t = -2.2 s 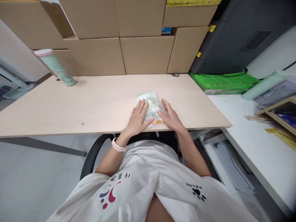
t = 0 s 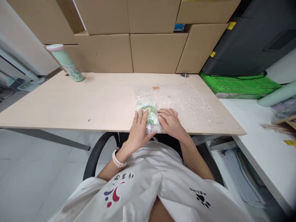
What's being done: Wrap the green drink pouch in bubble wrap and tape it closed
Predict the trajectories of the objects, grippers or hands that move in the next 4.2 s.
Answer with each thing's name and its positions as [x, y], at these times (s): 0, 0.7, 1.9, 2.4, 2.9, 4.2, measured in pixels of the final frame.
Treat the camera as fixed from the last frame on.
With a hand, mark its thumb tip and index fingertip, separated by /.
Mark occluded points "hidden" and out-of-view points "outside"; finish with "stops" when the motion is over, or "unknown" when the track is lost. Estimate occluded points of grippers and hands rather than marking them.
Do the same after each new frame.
green and white drink pouch: [148, 116] [154, 110] [152, 110] [172, 111] [171, 112] [167, 109]
clear bubble wrap sheet: [173, 108] [182, 106] [189, 109] [196, 108] [197, 109] [184, 104]
left hand: [153, 131]/[148, 110] [145, 129]/[143, 120] [134, 118]/[136, 110] [191, 132]/[189, 116] [170, 120]/[165, 107] [182, 123]/[175, 107]
right hand: [160, 117]/[154, 118] [153, 120]/[154, 109] [151, 126]/[150, 117] [187, 121]/[187, 127] [180, 115]/[174, 114] [184, 119]/[178, 120]

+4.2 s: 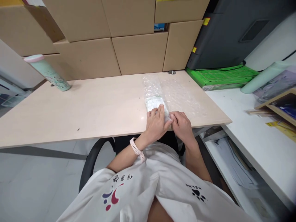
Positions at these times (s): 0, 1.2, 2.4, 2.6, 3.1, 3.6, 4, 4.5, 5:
green and white drink pouch: [156, 107] [150, 107] [163, 103] [167, 107] [168, 112] [168, 110] [166, 112] [171, 101] [154, 111]
clear bubble wrap sheet: [171, 101] [160, 102] [164, 101] [166, 105] [167, 107] [165, 106] [164, 109] [167, 107] [153, 113]
left hand: [171, 119]/[164, 105] [159, 121]/[152, 104] [169, 113]/[171, 113] [177, 102]/[179, 91] [175, 99]/[170, 91] [173, 98]/[170, 92] [169, 90]/[168, 90] [141, 103]/[159, 95] [151, 114]/[135, 99]
right hand: [173, 115]/[168, 118] [156, 122]/[153, 120] [165, 114]/[158, 110] [165, 115]/[159, 111] [175, 109]/[181, 102] [167, 111]/[177, 99] [170, 112]/[178, 98] [175, 114]/[188, 96] [160, 114]/[164, 103]

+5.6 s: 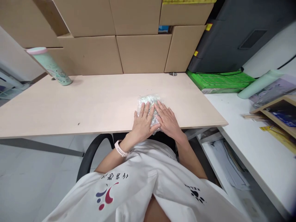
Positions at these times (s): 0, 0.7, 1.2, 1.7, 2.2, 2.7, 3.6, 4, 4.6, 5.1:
green and white drink pouch: [152, 111] [146, 103] [149, 113] [156, 109] [136, 115] [135, 115] [143, 109] [142, 103] [129, 114] [128, 114]
clear bubble wrap sheet: [151, 111] [147, 82] [150, 103] [158, 102] [162, 107] [157, 109] [169, 108] [164, 106] [162, 107] [161, 106]
left hand: [160, 123]/[154, 106] [144, 108]/[140, 100] [148, 110]/[146, 100] [148, 104]/[145, 98] [138, 116]/[137, 106] [128, 122]/[124, 114] [136, 120]/[134, 115] [120, 123]/[124, 120] [116, 122]/[112, 114] [117, 121]/[113, 114]
right hand: [156, 116]/[153, 104] [151, 112]/[146, 102] [155, 112]/[156, 106] [160, 109]/[164, 98] [149, 115]/[146, 106] [156, 116]/[154, 111] [148, 111]/[148, 102] [147, 107]/[150, 100] [137, 117]/[134, 115] [136, 118]/[129, 113]

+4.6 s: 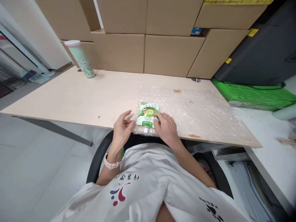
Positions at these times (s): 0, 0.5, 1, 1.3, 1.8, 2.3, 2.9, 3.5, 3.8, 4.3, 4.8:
green and white drink pouch: [148, 115] [147, 115] [164, 111] [167, 114] [168, 115] [171, 109] [179, 113] [178, 116] [183, 110] [190, 114] [187, 113]
clear bubble wrap sheet: [187, 114] [187, 113] [198, 114] [199, 114] [200, 113] [197, 112] [196, 110] [195, 113] [196, 111] [189, 109] [186, 110]
left hand: [135, 121]/[131, 112] [137, 120]/[132, 112] [164, 122]/[161, 107] [175, 129]/[182, 125] [166, 124]/[168, 116] [174, 127]/[170, 110] [188, 131]/[190, 123] [171, 124]/[162, 110] [181, 124]/[181, 115] [200, 135]/[206, 128] [196, 139]/[200, 123]
right hand: [156, 120]/[152, 116] [155, 120]/[147, 113] [165, 126]/[158, 121] [185, 128]/[179, 128] [177, 125]/[171, 120] [166, 132]/[167, 121] [199, 133]/[194, 127] [178, 134]/[180, 128] [173, 133]/[182, 120] [191, 133]/[191, 137] [214, 128]/[212, 126]

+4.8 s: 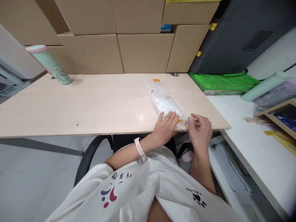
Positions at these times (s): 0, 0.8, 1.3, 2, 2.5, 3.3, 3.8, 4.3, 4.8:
green and white drink pouch: [166, 108] [164, 112] [164, 114] [163, 120] [164, 130] [165, 117] [154, 106] [153, 105] [153, 104]
clear bubble wrap sheet: [167, 105] [165, 107] [165, 109] [164, 113] [161, 115] [165, 121] [154, 108] [152, 106] [152, 105]
left hand: [177, 131]/[179, 116] [168, 140]/[172, 125] [158, 128]/[164, 123] [156, 141]/[166, 139] [136, 102]/[167, 105] [161, 113]/[159, 107] [150, 97]/[144, 88] [158, 108]/[155, 92] [158, 108]/[154, 93]
right hand: [189, 118]/[189, 116] [180, 125]/[178, 122] [168, 138]/[165, 141] [166, 128]/[160, 124] [169, 134]/[167, 122] [170, 118]/[171, 109] [160, 104]/[169, 90] [156, 102]/[153, 92] [156, 101]/[156, 91]

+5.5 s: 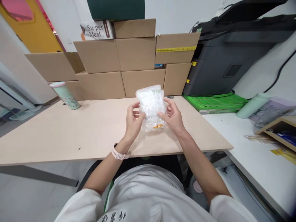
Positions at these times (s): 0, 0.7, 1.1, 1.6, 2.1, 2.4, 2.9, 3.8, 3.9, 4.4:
green and white drink pouch: [152, 105] [144, 122] [147, 125] [147, 129] [147, 129] [147, 129] [142, 128] [128, 135] [128, 135] [129, 132]
clear bubble wrap sheet: [152, 108] [149, 121] [154, 112] [175, 106] [174, 117] [162, 124] [163, 126] [160, 127] stops
left hand: [144, 114]/[139, 105] [145, 131]/[135, 117] [143, 135]/[145, 128] [143, 139]/[141, 134] [145, 135]/[146, 136] [112, 141]/[112, 129] [138, 155]/[137, 144] [116, 142]/[116, 135] [117, 142]/[117, 134] [120, 141]/[121, 132]
right hand: [157, 114]/[162, 101] [158, 123]/[153, 116] [162, 103]/[155, 106] [206, 100]/[194, 97] [209, 108]/[201, 106] [184, 114]/[181, 110] [146, 128]/[147, 118] [136, 136]/[134, 130] [136, 138]/[134, 135] [132, 150]/[132, 136]

